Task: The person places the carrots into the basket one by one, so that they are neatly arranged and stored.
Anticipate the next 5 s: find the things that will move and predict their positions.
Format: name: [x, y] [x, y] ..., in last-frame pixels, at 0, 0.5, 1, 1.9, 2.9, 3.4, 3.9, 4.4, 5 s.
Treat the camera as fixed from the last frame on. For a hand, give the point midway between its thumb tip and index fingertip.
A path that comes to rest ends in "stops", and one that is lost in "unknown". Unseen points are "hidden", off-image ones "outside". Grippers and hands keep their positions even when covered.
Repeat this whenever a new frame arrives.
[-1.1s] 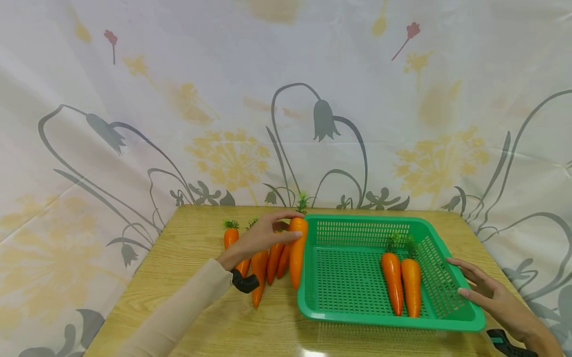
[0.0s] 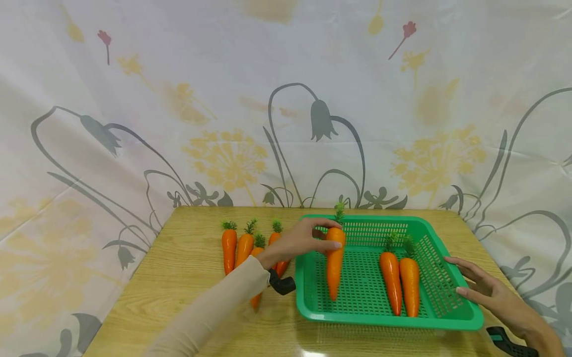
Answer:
orange carrot with green top: [335, 260] [354, 264] [368, 271] [380, 280] [376, 282] stops
left hand: [342, 237] [361, 242] [377, 250] [383, 260] [374, 242] [340, 229] [303, 223] [274, 224] [248, 228]

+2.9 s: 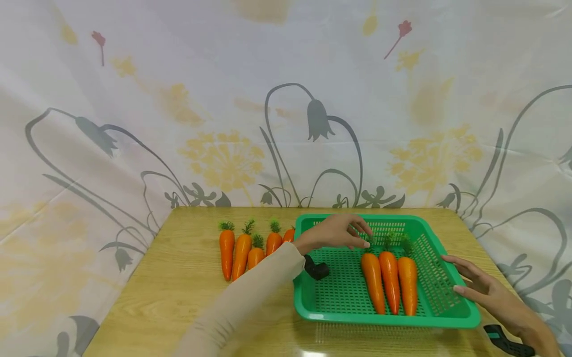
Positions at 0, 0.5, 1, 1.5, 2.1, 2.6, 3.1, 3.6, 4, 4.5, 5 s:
left hand: [372, 241] [338, 228] [301, 223] [272, 224] [245, 228] [235, 229] [236, 235] [236, 235] [231, 233] [231, 230] [237, 224]

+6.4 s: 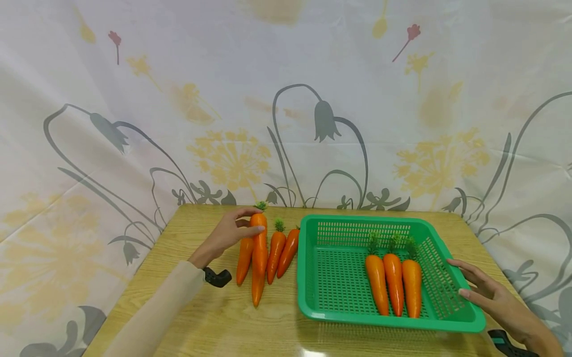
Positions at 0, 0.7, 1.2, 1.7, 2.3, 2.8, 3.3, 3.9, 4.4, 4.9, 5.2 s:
red-orange carrot with green top: [259, 241] [275, 245] [288, 248] [299, 254] [317, 255] [334, 257] [348, 262] [355, 271] [360, 278] [364, 283] [363, 283]
left hand: [265, 221] [282, 224] [294, 226] [306, 230] [325, 232] [340, 233] [355, 239] [365, 252] [369, 259] [369, 263] [367, 265]

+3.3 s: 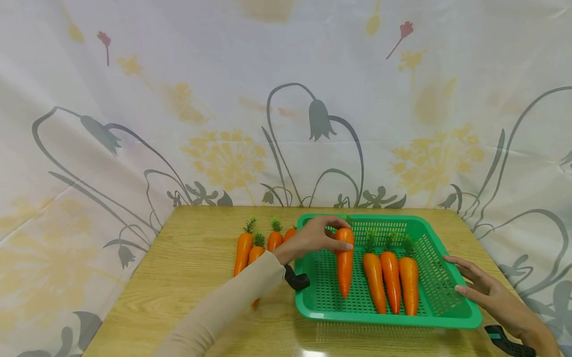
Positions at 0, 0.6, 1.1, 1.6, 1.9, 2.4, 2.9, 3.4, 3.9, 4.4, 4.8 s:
red-orange carrot with green top: [345, 261] [352, 270] [357, 277] [361, 282] stops
left hand: [352, 238] [362, 251] [366, 257] [366, 262] [364, 263] [359, 253] [342, 237] [312, 232] [284, 232] [262, 231] [255, 233]

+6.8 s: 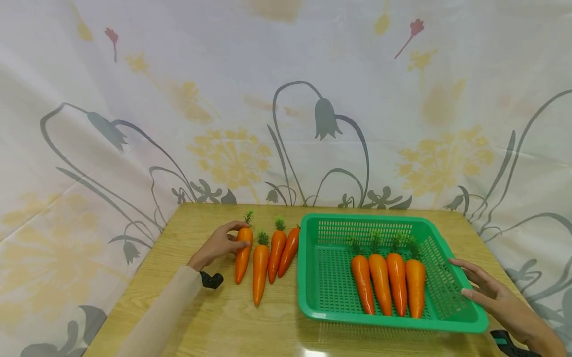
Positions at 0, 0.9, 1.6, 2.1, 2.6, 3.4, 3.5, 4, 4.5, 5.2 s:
orange carrot with green top: [243, 253] [252, 247] [262, 246] [271, 248] [284, 250] [307, 257] [311, 258] [326, 259] [337, 264] [345, 266]
left hand: [252, 235] [261, 230] [270, 228] [278, 229] [290, 229] [314, 234] [317, 234] [332, 236] [343, 240] [351, 244]

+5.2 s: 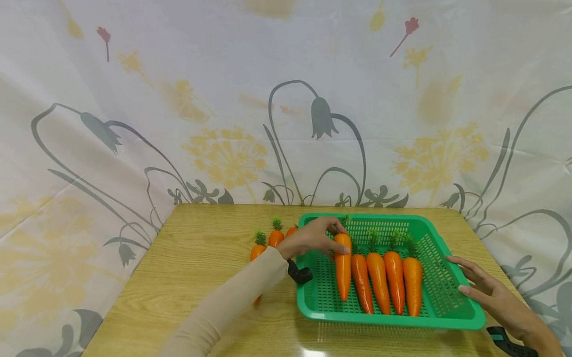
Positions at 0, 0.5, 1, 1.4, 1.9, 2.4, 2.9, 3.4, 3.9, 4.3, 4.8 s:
orange carrot with green top: [342, 265] [347, 273] [343, 279] stops
orange carrot with green top: [256, 254] [256, 254] [256, 254] [256, 254] [256, 254] [256, 254] [256, 254] [256, 254] [256, 254] [256, 275] [258, 275]
left hand: [348, 243] [353, 253] [349, 258] [349, 258] [341, 243] [313, 231] [283, 233] [267, 240] [264, 247] [267, 251] [267, 252]

